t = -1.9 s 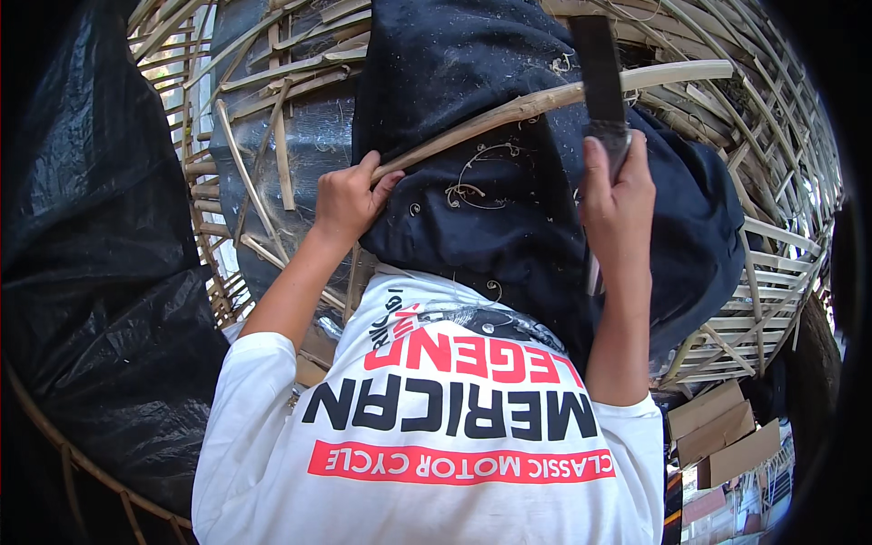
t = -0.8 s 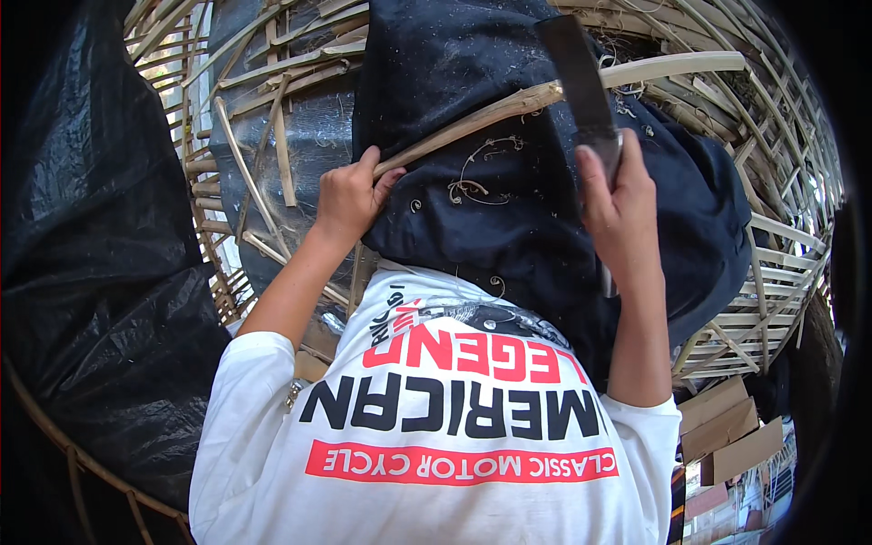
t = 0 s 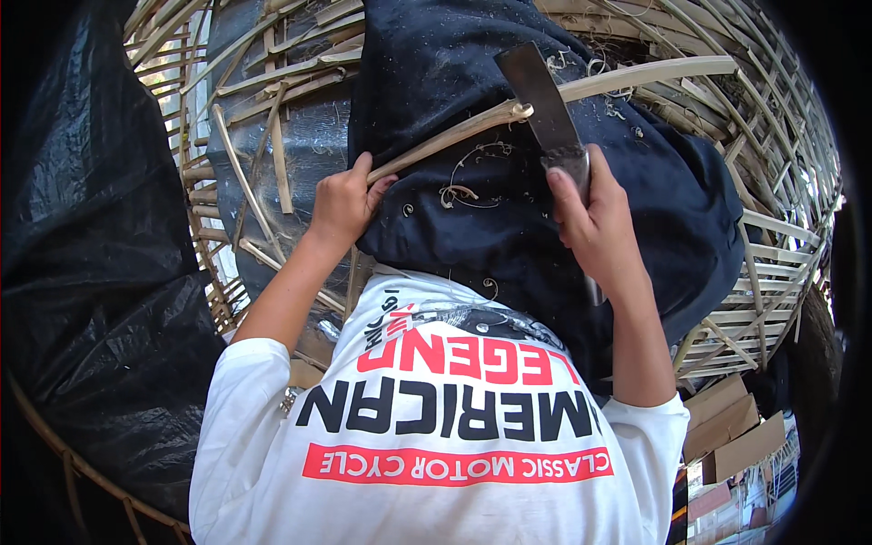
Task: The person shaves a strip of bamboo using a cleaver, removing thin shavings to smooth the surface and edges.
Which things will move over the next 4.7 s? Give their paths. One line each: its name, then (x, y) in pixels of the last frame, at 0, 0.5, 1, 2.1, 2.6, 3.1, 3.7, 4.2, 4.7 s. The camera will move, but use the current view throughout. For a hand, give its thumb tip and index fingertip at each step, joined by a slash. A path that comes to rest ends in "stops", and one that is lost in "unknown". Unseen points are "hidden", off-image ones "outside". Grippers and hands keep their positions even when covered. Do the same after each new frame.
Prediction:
flat bamboo strip: (525, 106) (535, 102) (533, 99) (545, 42) outside hidden hidden hidden hidden
cleaver with metal handle: (563, 153) (549, 170) (561, 168) (694, 307) (719, 275) (729, 222) (716, 210) (702, 199) (702, 199)
left hand: (396, 176)/(370, 169) (397, 177)/(371, 167) (397, 175)/(370, 171) (331, 136)/(294, 146) (190, 125)/(154, 142) outside outside outside outside
right hand: (565, 159)/(577, 165) (554, 176)/(564, 183) (555, 181)/(570, 181) (671, 310)/(675, 309) (695, 279)/(703, 276) (719, 234)/(718, 218) (725, 227)/(705, 213) (715, 209)/(697, 208) (712, 203)/(695, 202)

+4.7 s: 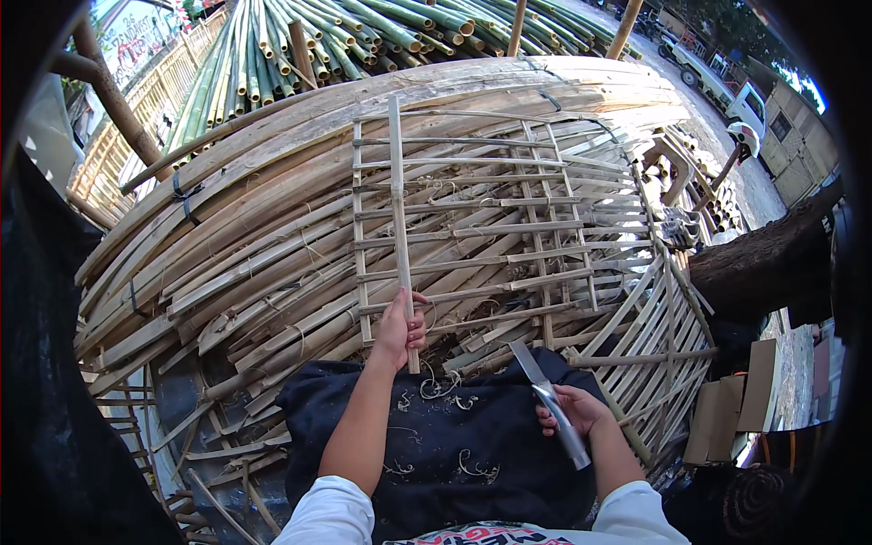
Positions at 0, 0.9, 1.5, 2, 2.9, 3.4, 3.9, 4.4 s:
flat bamboo strip: (401, 232) (405, 238) (402, 234) (450, 199) (448, 198) (435, 197) (354, 344) (375, 431)
cleaver with metal handle: (545, 391) (546, 389) (546, 387) (546, 387) (545, 387) (543, 386) (549, 368) (401, 416)
left hand: (401, 288)/(424, 302) (405, 290)/(428, 307) (406, 288)/(422, 306) (420, 292)/(416, 300) (421, 292)/(416, 298) (414, 292)/(416, 302) (326, 462)/(335, 481) (360, 526)/(362, 544)
right hand: (555, 384)/(541, 399) (556, 382)/(545, 397) (556, 381)/(545, 395) (555, 381)/(543, 394) (555, 381)/(543, 394) (554, 383)/(541, 393) (535, 399)/(536, 375) (428, 427)/(424, 412)

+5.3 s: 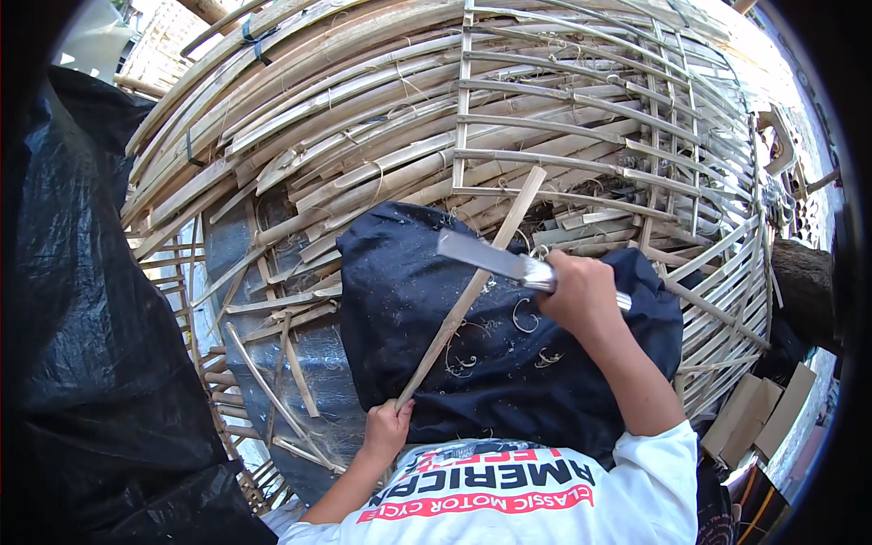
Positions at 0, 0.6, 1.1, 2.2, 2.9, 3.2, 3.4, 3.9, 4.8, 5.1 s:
flat bamboo strip: (466, 298) (452, 299) (444, 288) (450, 279) (447, 277) (450, 271) (446, 275) (451, 284) (380, 289) (242, 332)
cleaver with metal handle: (529, 271) (526, 216) (702, 176) (668, 167) (563, 182) (570, 204) (535, 226) (542, 277) (578, 274) (474, 327)
left hand: (411, 401)/(404, 411) (414, 393)/(410, 399) (409, 392)/(405, 400) (404, 377)/(395, 407) (402, 377)/(396, 410) (401, 380)/(398, 410) (401, 381)/(398, 411) (400, 380)/(395, 409) (383, 386)/(384, 401) (324, 363)/(332, 364)
right hand: (553, 277)/(563, 269) (556, 215)/(558, 208) (693, 190)/(697, 190) (663, 184)/(669, 182) (544, 192)/(580, 195) (561, 212)/(570, 233) (541, 230)/(544, 255) (541, 285)/(550, 292) (563, 292)/(561, 293) (443, 364)/(459, 346)

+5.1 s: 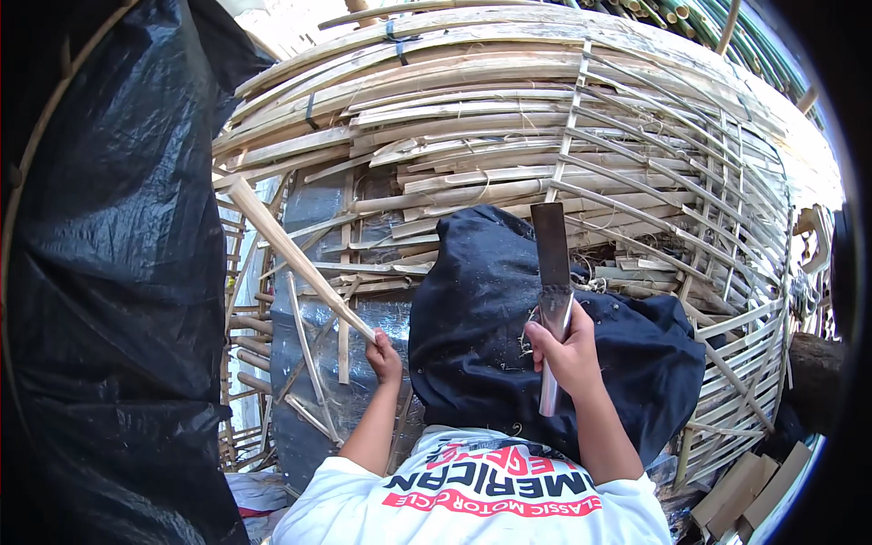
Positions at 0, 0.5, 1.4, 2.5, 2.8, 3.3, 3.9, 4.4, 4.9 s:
flat bamboo strip: (313, 278) (401, 286) (319, 364) (339, 397) (382, 364) (397, 352) (406, 340) (412, 329) (410, 322)
cleaver with metal handle: (556, 297) (421, 274) (405, 344) (436, 391) (443, 384) (457, 374) (468, 363) (458, 353) (440, 331)
left hand: (380, 333)/(385, 337) (416, 335)/(405, 329) (350, 363)/(314, 346) (379, 394)/(329, 380) (402, 373)/(391, 353) (412, 361)/(400, 349) (421, 345)/(407, 336) (430, 331)/(415, 327) (428, 322)/(413, 323)
right hand: (525, 322)/(538, 314) (384, 315)/(398, 279) (377, 379)/(391, 353) (451, 421)/(440, 397) (461, 418)/(450, 392) (470, 415)/(465, 388) (488, 397)/(474, 369) (486, 391)/(475, 361) (483, 371)/(466, 345)

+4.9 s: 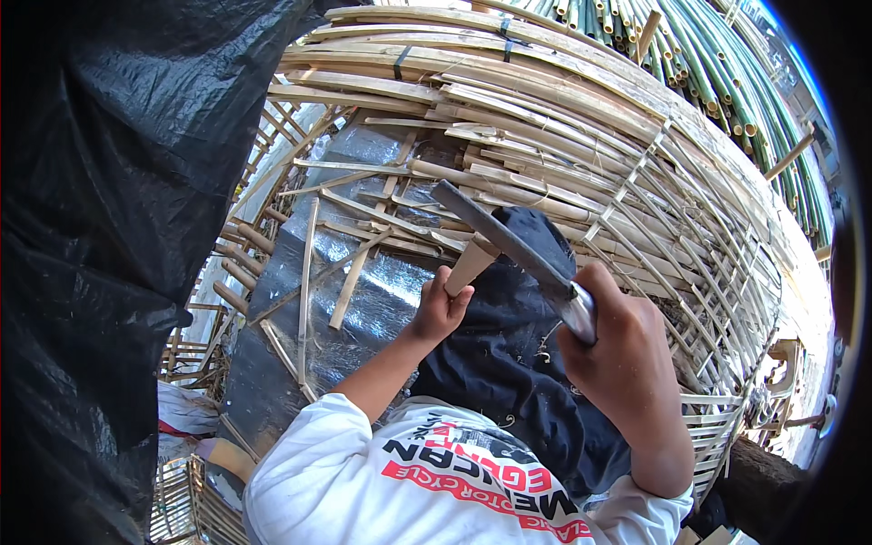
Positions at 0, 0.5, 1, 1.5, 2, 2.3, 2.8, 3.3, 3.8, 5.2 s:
flat bamboo strip: (456, 283) (456, 281) (495, 287) (554, 320) (567, 350) (574, 349) (535, 337) (491, 323) (501, 317) (499, 319)
cleaver with metal handle: (559, 286) (551, 282) (631, 307) (714, 385) (698, 351) (671, 352) (674, 361) (552, 313) (566, 312) (553, 303)
left hand: (475, 289)/(457, 286) (479, 284)/(462, 280) (506, 303)/(488, 289) (546, 339)/(522, 340) (566, 362)/(539, 368) (571, 361)/(545, 373) (535, 336)/(518, 354) (498, 318)/(477, 350) (508, 315)/(480, 346) (506, 312)/(481, 352)
right hand: (579, 334)/(583, 304) (575, 319)/(577, 287) (613, 341)/(634, 320) (694, 385)/(701, 386) (685, 363)/(701, 357) (674, 355)/(685, 355) (664, 364)/(667, 362) (543, 328)/(561, 322) (551, 316)/(577, 319) (541, 307)/(563, 316)

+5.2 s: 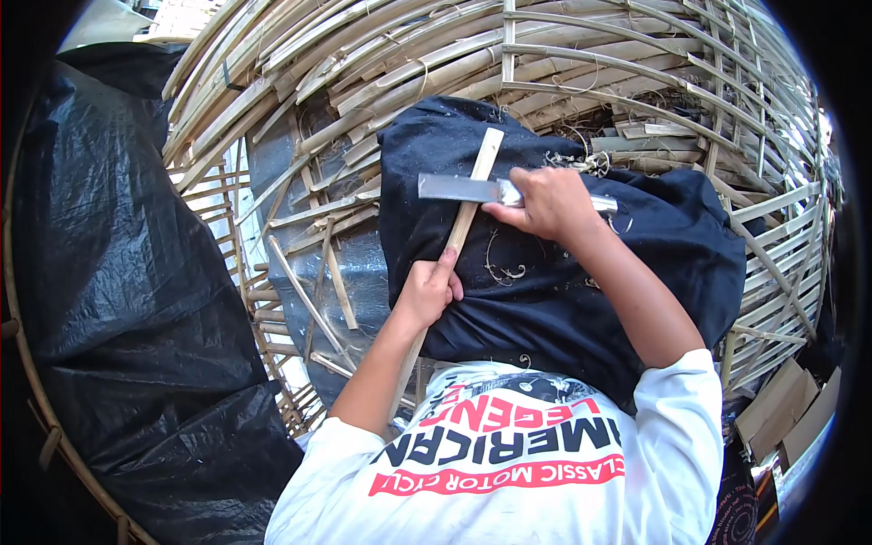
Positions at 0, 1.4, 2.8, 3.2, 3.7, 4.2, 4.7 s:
cleaver with metal handle: (504, 192) (514, 172) (504, 200) (496, 216) (501, 206) (507, 169) (494, 198)
left hand: (450, 245)/(457, 298) (453, 245)/(460, 297) (461, 246)/(466, 290) stops
right hand: (488, 212)/(530, 196) (493, 197)/(535, 183) (486, 220)/(531, 203) (478, 232)/(528, 210) (479, 231)/(527, 209) (482, 198)/(529, 179) (483, 207)/(526, 184)

